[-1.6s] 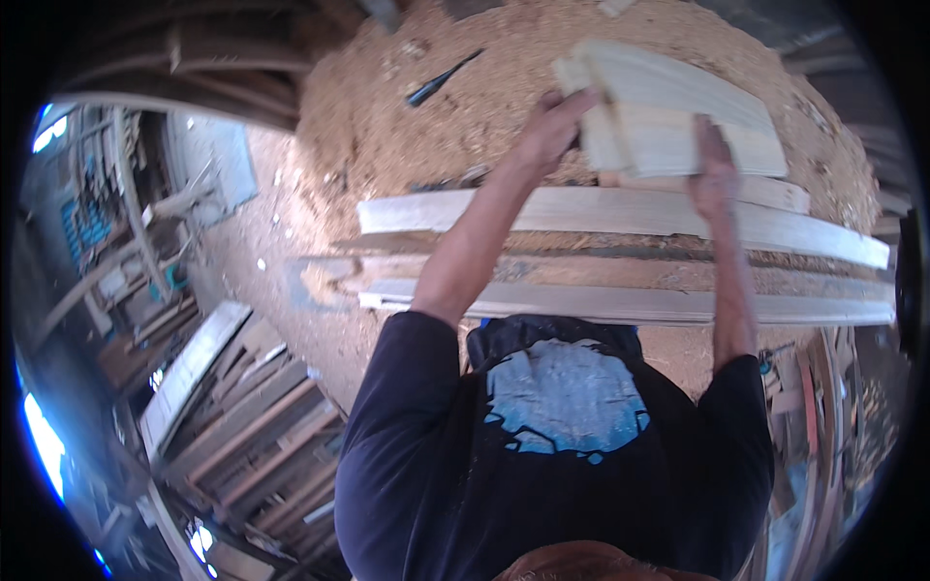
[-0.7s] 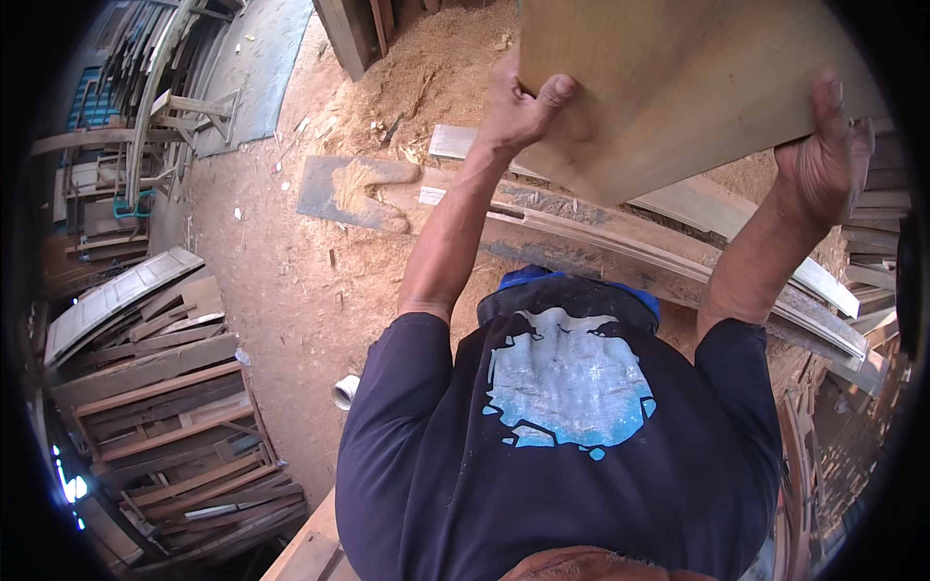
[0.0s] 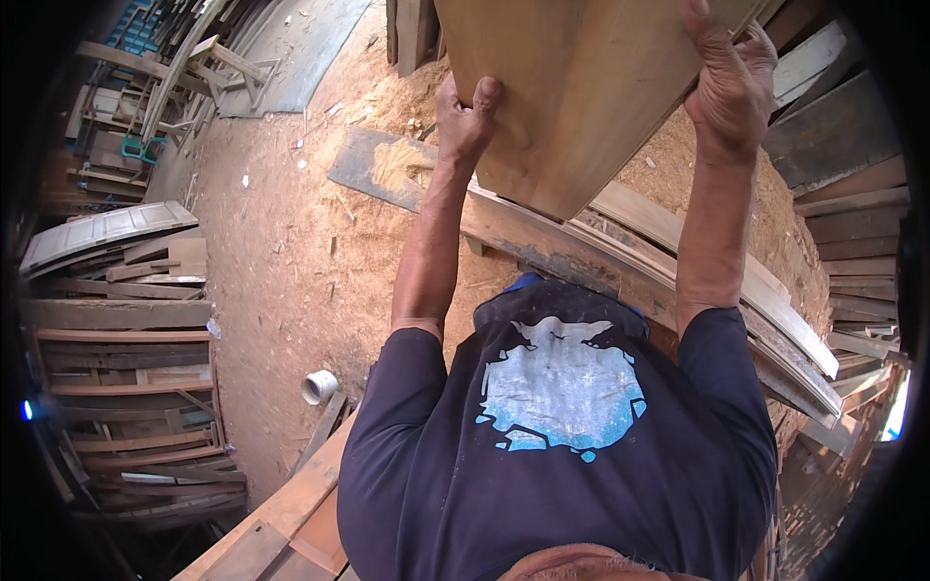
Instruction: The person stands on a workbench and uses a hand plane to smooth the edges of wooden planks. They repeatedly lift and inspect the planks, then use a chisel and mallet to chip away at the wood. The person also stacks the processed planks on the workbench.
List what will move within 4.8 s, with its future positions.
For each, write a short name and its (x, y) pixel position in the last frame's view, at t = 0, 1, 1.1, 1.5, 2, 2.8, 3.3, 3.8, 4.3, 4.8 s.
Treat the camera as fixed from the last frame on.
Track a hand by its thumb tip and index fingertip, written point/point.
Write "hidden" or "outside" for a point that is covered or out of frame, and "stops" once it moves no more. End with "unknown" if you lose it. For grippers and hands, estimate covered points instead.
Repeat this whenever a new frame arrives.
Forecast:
wide yellowish wooden board with tenons: (581, 73) (570, 79) (552, 74) (552, 84) (539, 87) (526, 87) (507, 71) (385, 91) (304, 263) (291, 258)
long grooved wooden beam with mortises: (666, 279) (666, 279) (666, 279) (666, 279) (698, 288) (698, 293) (704, 294) (692, 303) (684, 317) (593, 267)
left hand: (492, 82)/(496, 73) (503, 150)/(495, 123) (500, 185)/(492, 143) (489, 203)/(497, 174) (487, 203)/(493, 186) (487, 204)/(493, 187) (367, 136)/(422, 75) (306, 102)/(293, 81) (226, 176)/(258, 129) (179, 202)/(203, 157)
right hand: outside (615, 101)/(622, 94) (603, 100)/(613, 73) (586, 163)/(586, 123) (553, 234)/(556, 211) (553, 233)/(566, 208) (553, 235)/(567, 209) (524, 232)/(535, 214) (530, 267)/(528, 232) (500, 257)/(484, 228)

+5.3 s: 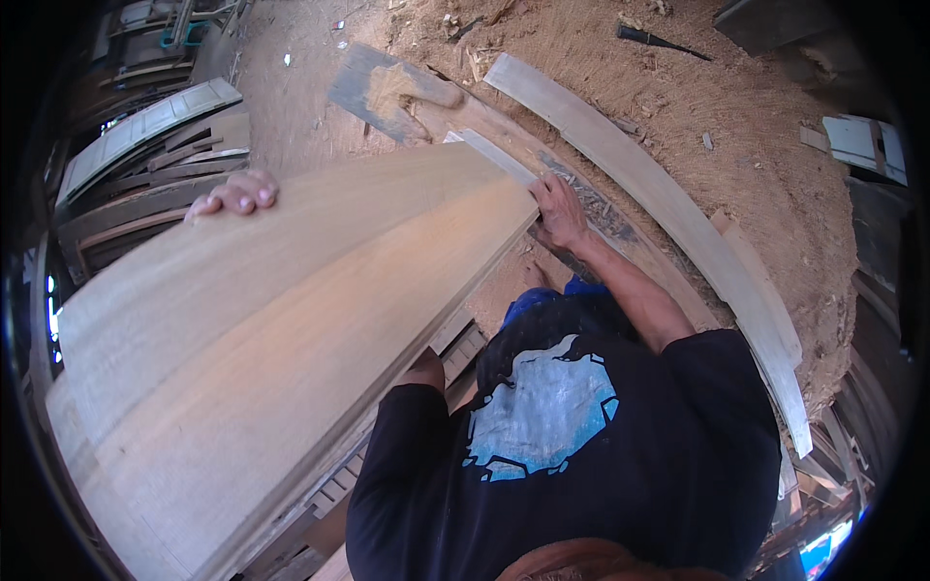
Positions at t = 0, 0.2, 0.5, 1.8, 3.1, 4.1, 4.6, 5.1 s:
wide yellowish wooden board with tenons: (298, 312) (286, 251) (352, 148) (373, 91) (586, 63) (597, 49) (487, 28) (304, 202)
long grooved wooden beam with mortises: (501, 160) (611, 299) (611, 299) (611, 299) (611, 299) (698, 358) (697, 354) (704, 362)
left hand: (199, 234)/(206, 207) (213, 199)/(226, 150) (320, 165)/(331, 96) (478, 158)/(512, 143) (504, 142)/(515, 124) (414, 132)/(443, 92) (336, 90)/(367, 24) (239, 188)/(259, 140)
right hand: (532, 218)/(534, 191) (520, 243)/(502, 162) (275, 379)/(198, 283) (286, 360)/(219, 329) (453, 326)/(484, 326) (566, 191)/(577, 174) (564, 182)/(582, 163) (589, 241)/(608, 216)

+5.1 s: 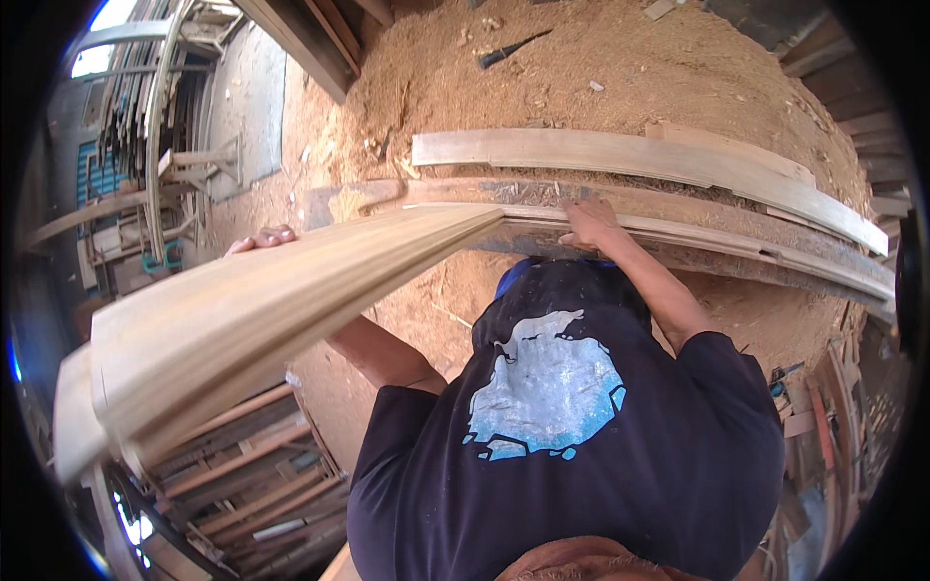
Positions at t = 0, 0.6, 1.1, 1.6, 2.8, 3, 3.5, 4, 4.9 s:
wide yellowish wooden board with tenons: (298, 290) (359, 319) (368, 330) (351, 290) (288, 210) (374, 120) (504, 85) (525, 78) (496, 66)
long grooved wooden beam with mortises: (734, 245) (684, 229) (647, 195) (714, 233) (714, 233) (714, 233) (714, 233) (714, 233) (740, 219)
left hand: (243, 291)/(247, 247) (244, 336)/(253, 307) (246, 345)/(253, 318) (234, 327)/(242, 289) (241, 218)/(244, 175) (313, 162)/(304, 132) (481, 197)/(481, 185) (487, 191)/(486, 180) (478, 199)/(471, 165)
right hand: (569, 239)/(570, 209) (584, 250)/(575, 218) (539, 192)/(543, 171) (483, 185)/(483, 171) (515, 228)/(507, 178) (465, 180)/(456, 58) (520, 149)/(533, 113) (546, 156)/(557, 109) (549, 198)/(555, 178)

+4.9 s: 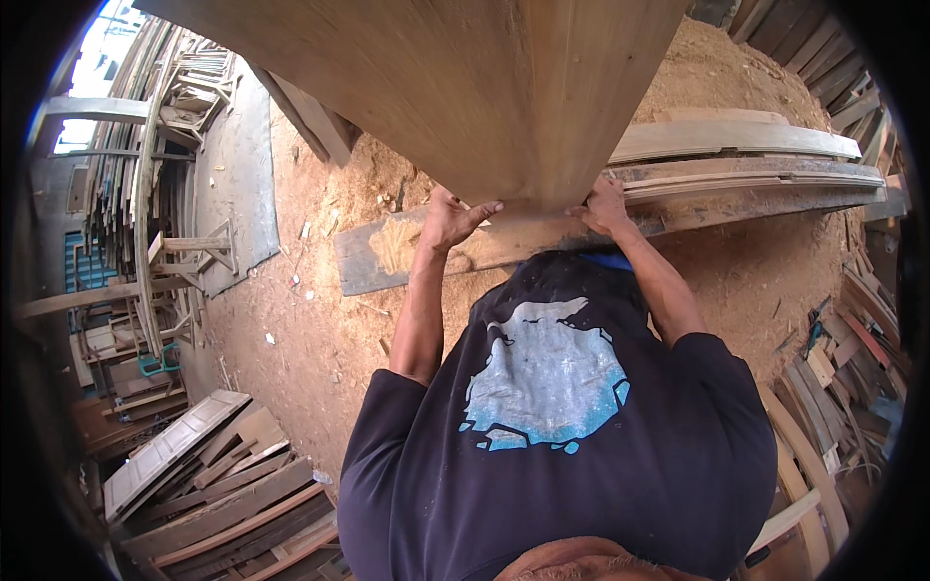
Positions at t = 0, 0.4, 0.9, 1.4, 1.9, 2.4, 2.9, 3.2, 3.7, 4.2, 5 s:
wide yellowish wooden board with tenons: (494, 80) (520, 79) (520, 82) (518, 74) (543, 39) (569, 37) (555, 97) (566, 133) (602, 137) (601, 150) (620, 131)
long grooved wooden beam with mortises: (748, 177) (752, 179) (747, 176) (693, 178) (693, 178) (693, 178) (701, 160) (674, 172) (674, 174) (682, 169) (712, 169)
left hand: (510, 210)/(493, 179) (508, 214)/(505, 193) (503, 220)/(500, 207) (509, 215)/(504, 199) (513, 169)/(503, 145) (482, 240)/(439, 240) (586, 218)/(573, 230) (585, 212)/(575, 220) (587, 202)/(569, 211) (580, 207)/(571, 219) (522, 229)/(520, 234)
right hand: (568, 211)/(568, 190) (572, 209)/(577, 185) (569, 205)/(575, 186) (586, 71)/(571, 47) outside (560, 5)/outside (568, 78)/(557, 59) (554, 112)/(543, 101) (595, 114)/(586, 100) (614, 123)/(610, 109) (662, 192)/(649, 179)

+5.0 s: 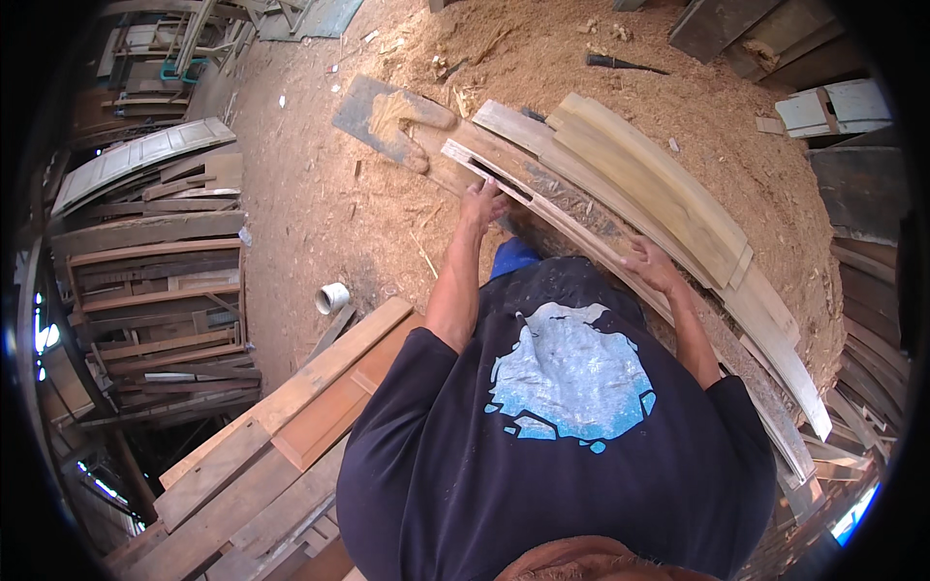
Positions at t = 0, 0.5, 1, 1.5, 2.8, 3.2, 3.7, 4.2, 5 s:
long grooved wooden beam with mortises: (654, 298) (630, 275) (668, 306) (665, 301) (709, 361) (719, 374) (721, 373) (726, 382) (721, 356)
left hand: (494, 177)/(495, 179) (499, 176)/(493, 179) (497, 176)/(493, 178) (501, 176)/(495, 177) (571, 240)/(577, 233) (486, 269)/(481, 266) (535, 267)/(542, 277) (644, 299)/(676, 277) (621, 261)/(628, 239)
right hand: (623, 261)/(632, 241) (612, 279)/(620, 252) (611, 276)/(618, 252) (613, 276)/(621, 251) (615, 274)/(636, 260) (623, 271)/(639, 259) (646, 292)/(665, 286) (647, 321)/(666, 323) (636, 420)/(641, 418)

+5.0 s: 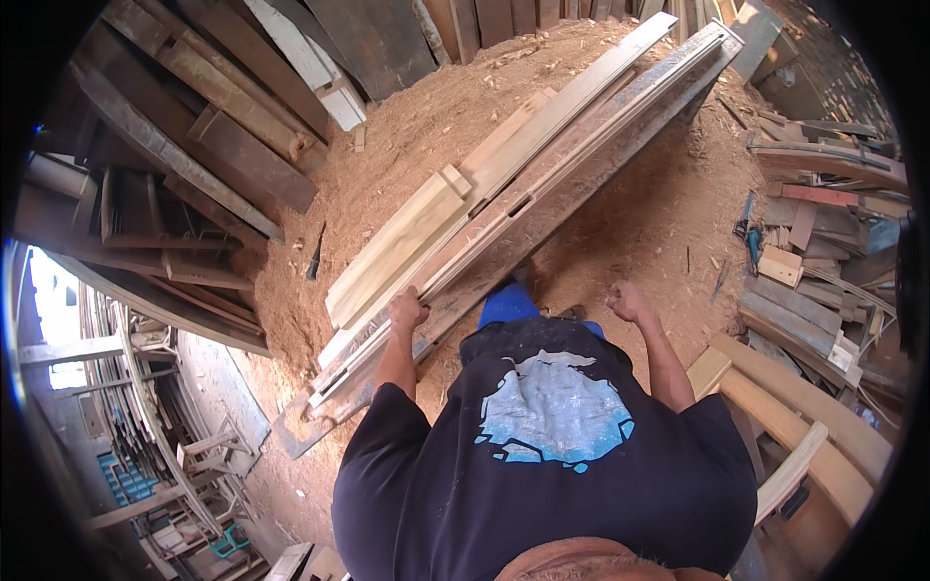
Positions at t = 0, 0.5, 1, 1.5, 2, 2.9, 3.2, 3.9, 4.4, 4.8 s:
long grooved wooden beam with mortises: (519, 208) (525, 209) (533, 215) (541, 208) stops
narrow pinkish wooden rail with tenons: (501, 135) (501, 135) (501, 135) (501, 135) (500, 135) (511, 157) (489, 115) (459, 97) (320, 194) (321, 236)
left hand: (428, 308)/(413, 297) (468, 279)/(462, 263) (497, 269)/(492, 245) (501, 228)/(481, 223) (498, 222)/(484, 227) (507, 222)/(493, 221) (508, 213)/(495, 216) (432, 130)/(436, 122) (329, 218)/(351, 162) (305, 276)/(312, 202)
right hand: (607, 303)/(613, 294) (579, 229)/(584, 216) (548, 173)/(550, 161) (567, 130)/(584, 120) (538, 124)/(530, 115) (530, 154)/(529, 147) (503, 106)/(512, 99) (563, 94)/(573, 101) (410, 120)/(412, 69) (444, 181)/(439, 151)

